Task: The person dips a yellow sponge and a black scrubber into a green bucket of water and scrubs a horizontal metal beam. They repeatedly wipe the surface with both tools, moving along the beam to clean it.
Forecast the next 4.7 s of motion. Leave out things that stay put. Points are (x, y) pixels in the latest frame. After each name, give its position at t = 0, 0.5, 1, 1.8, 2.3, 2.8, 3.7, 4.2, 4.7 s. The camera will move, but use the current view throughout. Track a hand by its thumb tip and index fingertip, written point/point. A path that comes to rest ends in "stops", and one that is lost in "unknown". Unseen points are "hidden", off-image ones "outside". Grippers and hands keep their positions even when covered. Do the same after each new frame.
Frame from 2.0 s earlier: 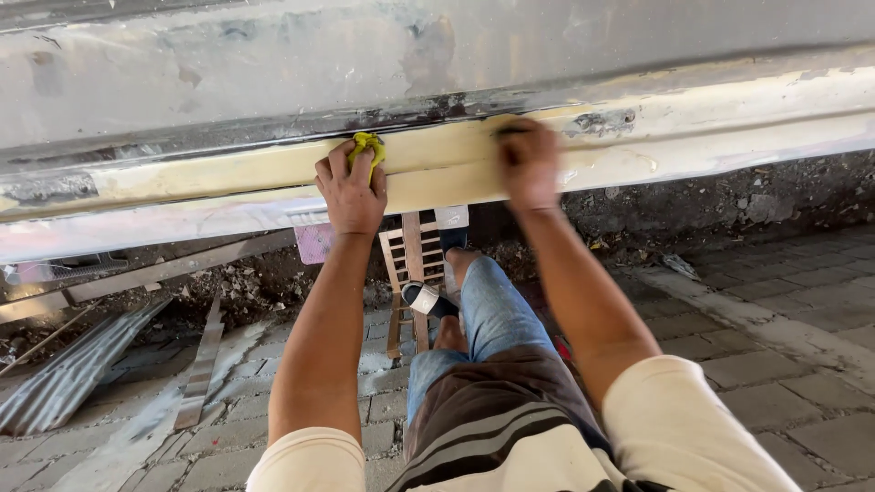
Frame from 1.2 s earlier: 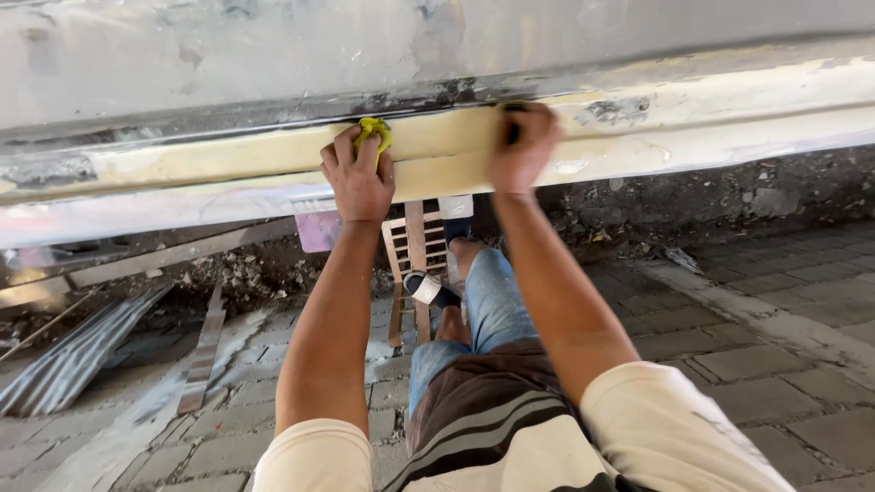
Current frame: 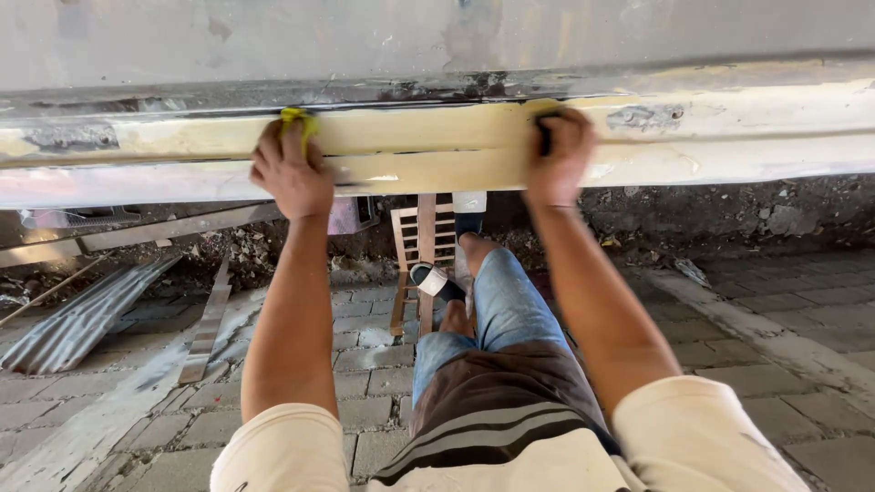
yellow sponge: (299, 126) (319, 116) (441, 124) (385, 118) (386, 122) (385, 120) (422, 117) stops
black scrubber pad: (545, 131) (613, 123) (577, 127) (453, 116) (533, 126) (574, 122) (471, 125) (491, 117) (491, 117)
left hand: (324, 146)/(327, 115) (340, 136)/(326, 114) (445, 147)/(440, 124) (393, 138)/(383, 117) (396, 139)/(388, 117) (398, 142)/(390, 119) (429, 139)/(420, 110) unknown
right hand: (537, 127)/(547, 118) (580, 117)/(585, 114) (537, 130)/(551, 122) (471, 120)/(476, 113) (520, 119)/(527, 118) (538, 125)/(542, 119) (457, 138)/(465, 126) outside outside

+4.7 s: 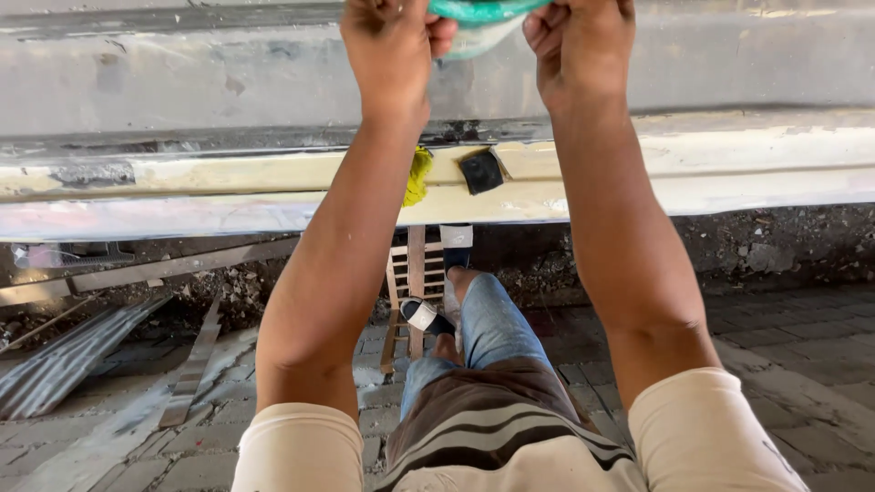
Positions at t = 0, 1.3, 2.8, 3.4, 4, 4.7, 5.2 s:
black scrubber pad: (481, 171) (473, 177) (517, 178) (517, 178) (517, 178) (517, 178) (446, 176)
green bucket: (481, 19) (455, 55) (473, 61) (483, 89) (488, 96) stops
left hand: outside/(400, 8) (428, 193)/(422, 163) (395, 10)/(390, 23) (409, 97)/(372, 92) (473, 138)/(450, 101) (456, 185)/(441, 145) (415, 191)/(405, 161)
right hand: outside (452, 185)/(479, 163) (592, 16)/(580, 39) (564, 109)/(619, 80) (500, 129)/(508, 112) (522, 172)/(541, 147) (455, 189)/(463, 173)

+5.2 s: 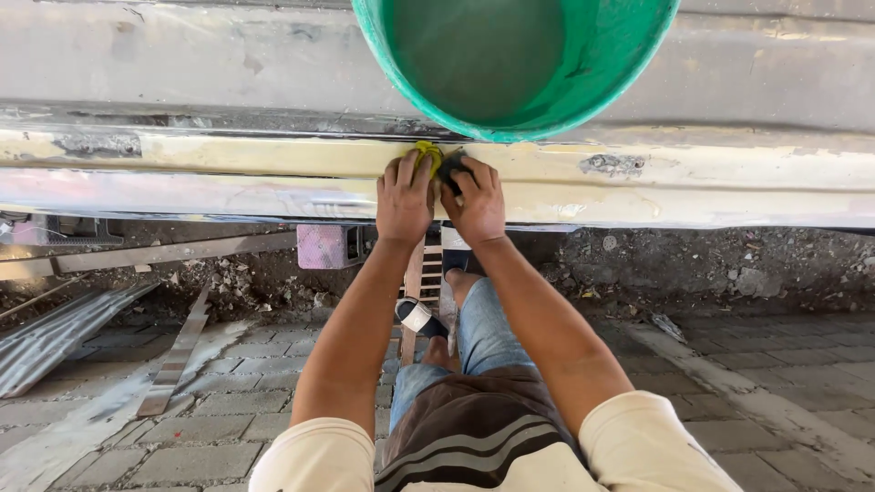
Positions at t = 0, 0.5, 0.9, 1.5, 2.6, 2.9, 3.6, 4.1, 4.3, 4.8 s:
yellow sponge: (427, 156) (341, 150) (383, 151) (349, 149) (400, 154) (350, 144) (555, 160) (555, 160) (519, 175) (507, 172)
black scrubber pad: (453, 168) (422, 155) (579, 166) (558, 162) (565, 172) (538, 168) (501, 173) (491, 180) (484, 173) (302, 156)
left hand: (421, 180)/(413, 150) (352, 174)/(335, 149) (392, 178)/(378, 149) (361, 167)/(343, 140) (403, 183)/(406, 147) (365, 168)/(338, 143) (474, 188)/(480, 133) (477, 202)/(481, 176) (481, 200)/(484, 180) (322, 170)/(317, 160)
right hand: (461, 181)/(470, 166) (439, 163)/(445, 163) (541, 171)/(549, 166) (550, 164)/(559, 162) (559, 174)/(575, 162) (531, 171)/(547, 159) (499, 175)/(509, 156) (485, 202)/(494, 176) (503, 202)/(515, 168) (489, 176)/(509, 150)

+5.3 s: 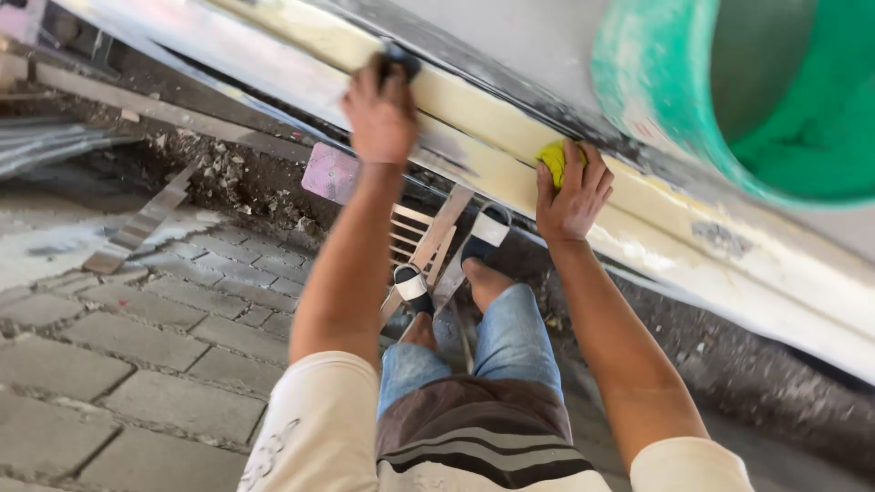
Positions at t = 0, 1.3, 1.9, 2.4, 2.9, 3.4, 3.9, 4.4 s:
yellow sponge: (555, 161) (499, 139) (529, 149) (548, 152) stops
black scrubber pad: (398, 64) (459, 105) (404, 70) (438, 76) (445, 85) (419, 79) (419, 97) (416, 109)
left hand: (418, 93)/(414, 75) (450, 113)/(443, 104) (428, 86)/(430, 73) (459, 97)/(468, 82) (463, 109)/(463, 101) (446, 114)/(443, 107) (442, 117)/(438, 117) (435, 128)/(442, 126)
right hand: (536, 164)/(565, 139) (489, 147)/(502, 113) (517, 159)/(530, 127) (540, 163)/(560, 131) (540, 161)/(559, 128) stops

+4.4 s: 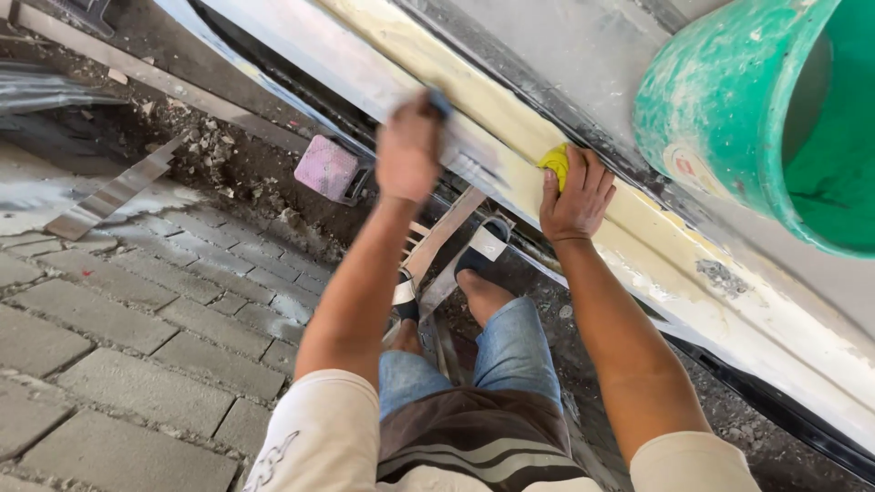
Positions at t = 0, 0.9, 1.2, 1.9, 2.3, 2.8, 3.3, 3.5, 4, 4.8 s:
black scrubber pad: (435, 105) (514, 161) (478, 149) (515, 183) (538, 180) (542, 163) (540, 172) (443, 92) (435, 57) (506, 104)
left hand: (451, 127)/(457, 126) (502, 174)/(506, 166) (468, 158)/(478, 137) (506, 194)/(503, 183) (506, 185)/(511, 178) (530, 171)/(529, 157) (527, 182)/(523, 164) (464, 116)/(455, 103) (468, 87)/(472, 63) (503, 119)/(493, 102)

